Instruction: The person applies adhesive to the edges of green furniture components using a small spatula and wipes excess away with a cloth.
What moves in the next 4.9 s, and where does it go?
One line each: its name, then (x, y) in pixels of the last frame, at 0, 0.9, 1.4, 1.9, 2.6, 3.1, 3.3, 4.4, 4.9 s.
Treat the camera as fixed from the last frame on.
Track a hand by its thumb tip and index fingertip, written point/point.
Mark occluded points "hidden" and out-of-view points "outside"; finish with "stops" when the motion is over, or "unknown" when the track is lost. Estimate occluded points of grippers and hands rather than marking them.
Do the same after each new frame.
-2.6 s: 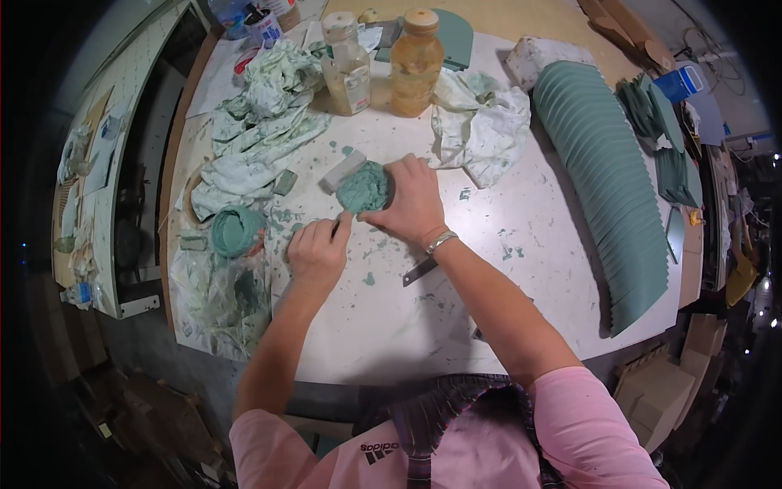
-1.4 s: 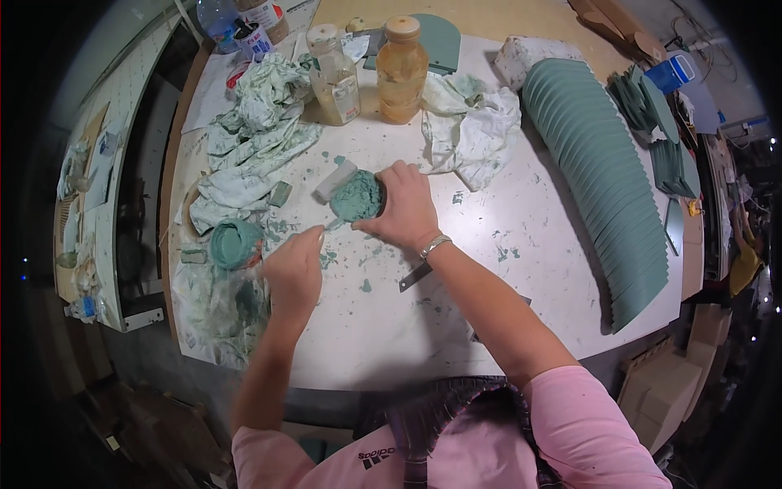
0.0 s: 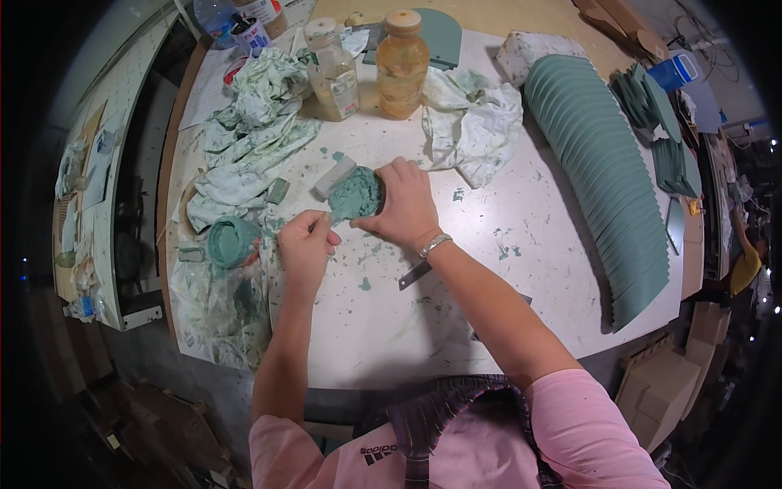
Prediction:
small metal spatula coated in green paste: (331, 221) (330, 203) (327, 215) (324, 218) (323, 218) (321, 217) (319, 216) (333, 208) (339, 215)
left hand: (327, 215)/(335, 220) (324, 209)/(326, 210) (319, 220)/(322, 219) (318, 219)/(321, 223) (316, 219)/(324, 222) (315, 217)/(321, 221) (311, 217)/(318, 219) (324, 226)/(331, 212) (327, 229)/(333, 213)

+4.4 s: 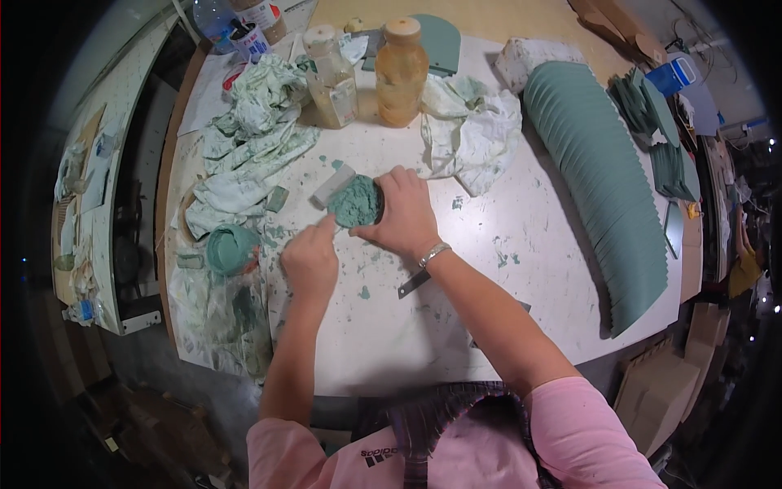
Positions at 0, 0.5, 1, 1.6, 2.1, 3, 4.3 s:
small metal spatula coated in green paste: (334, 215) (339, 222) (340, 224) (337, 227) (330, 215) (324, 214) (568, 242)
left hand: (325, 232)/(332, 219) (327, 236)/(334, 220) (331, 240)/(336, 226) (324, 239)/(329, 225) (325, 220)/(328, 216) (313, 217)/(320, 216) (559, 240)/(564, 257)

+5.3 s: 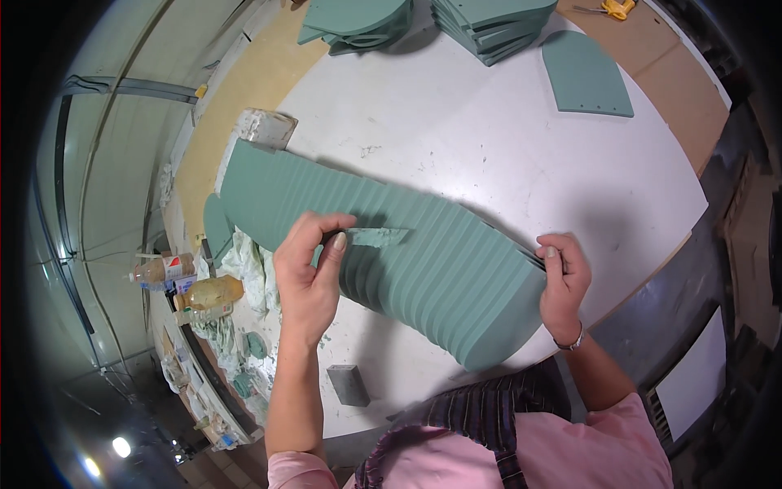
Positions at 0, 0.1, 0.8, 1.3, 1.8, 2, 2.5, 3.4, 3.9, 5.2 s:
small metal spatula coated in green paste: (370, 236) (375, 234) (377, 234) (376, 266) (379, 252) (380, 246) (379, 240) (357, 201) (359, 199) (291, 273)
left hand: (342, 235)/(349, 225) (344, 230)/(353, 219) (349, 233)/(356, 224) (348, 260)/(357, 254) (351, 247)/(357, 240) (356, 244)/(363, 237) (355, 237)/(357, 231) (329, 201)/(334, 196) (329, 199)/(333, 194) (276, 280)/(275, 271)
right hand: (550, 246)/(540, 241) (550, 249)/(541, 243) (550, 251)/(541, 245) (552, 250)/(542, 244) (552, 251)/(541, 244) (552, 250)/(542, 244) (551, 249)/(540, 244) (553, 251)/(542, 245) (553, 252)/(542, 244) (540, 262)/(528, 240)

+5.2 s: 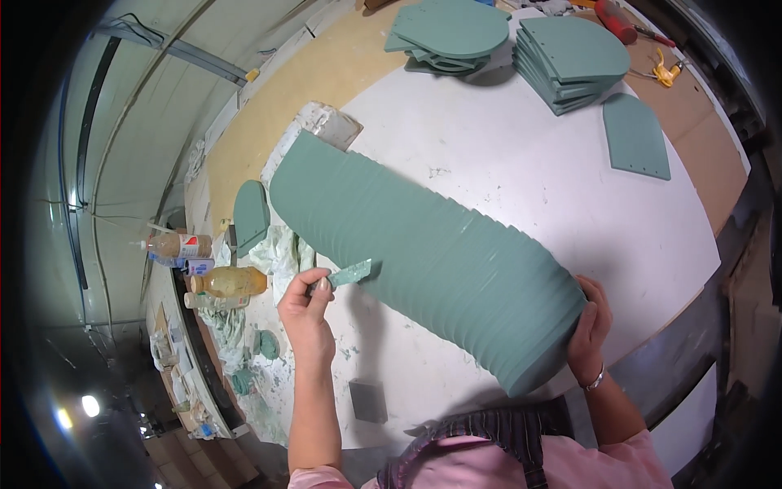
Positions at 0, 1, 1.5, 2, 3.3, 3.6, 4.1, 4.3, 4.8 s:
small metal spatula coated in green paste: (346, 276) (327, 209) (325, 202) (319, 228) (377, 311) (380, 311) (375, 310) (369, 307) (367, 319)
left hand: (329, 281)/(328, 271) (310, 206)/(310, 205) (309, 200)/(308, 200) (301, 229)/(301, 224) (362, 313)/(360, 310) (365, 313)/(363, 310) (359, 313)/(357, 311) (357, 314)/(353, 305) (365, 331)/(355, 315)
right hand: (589, 300)/(577, 280) (600, 302)/(586, 282) (599, 304)/(586, 281) (599, 304)/(588, 281) (604, 295)/(587, 274) (603, 295)/(586, 274) stops

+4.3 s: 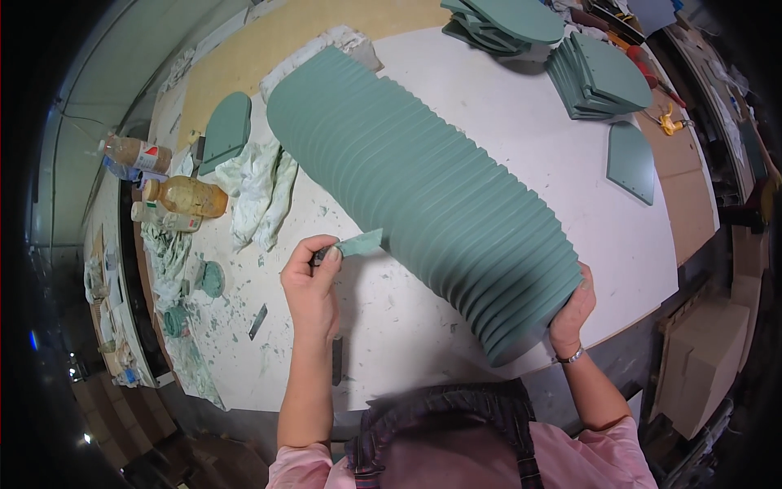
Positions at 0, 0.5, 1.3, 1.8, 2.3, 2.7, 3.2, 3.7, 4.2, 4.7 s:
small metal spatula coated in green paste: (354, 246) (347, 259) (403, 176) (453, 167) (353, 169) (301, 108) (310, 101) (313, 100) (305, 113) (323, 115)
left hand: (340, 251)/(336, 240) (343, 273)/(334, 253) (386, 183)/(385, 167) (436, 166)/(440, 154) (343, 173)/(338, 160) (290, 115)/(287, 107) (300, 105)/(299, 96) (304, 105)/(301, 97) (294, 119)/(291, 110) (311, 119)/(309, 109)
right hand: (587, 278)/(568, 262) (583, 278)/(565, 262) (583, 275)/(567, 268) (582, 276)/(564, 270) (587, 277)/(566, 272) (592, 278)/(572, 274) (589, 280)/(574, 287) (596, 283)/(575, 289) (600, 282)/(578, 288) (594, 287)/(577, 275)

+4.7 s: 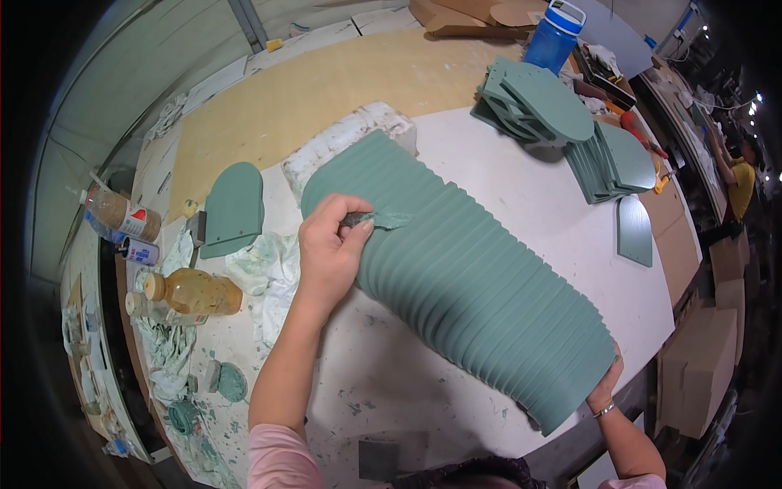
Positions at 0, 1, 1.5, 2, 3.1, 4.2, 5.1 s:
small metal spatula coated in green paste: (380, 220) (359, 276) (355, 275) (354, 290) (356, 291) (348, 282) (363, 282)
left hand: (365, 223)/(363, 211) (346, 283)/(342, 276) (342, 284)/(339, 277) (343, 299)/(338, 292) (344, 298)/(341, 291) (343, 291)/(334, 277) (350, 290)/(351, 290)

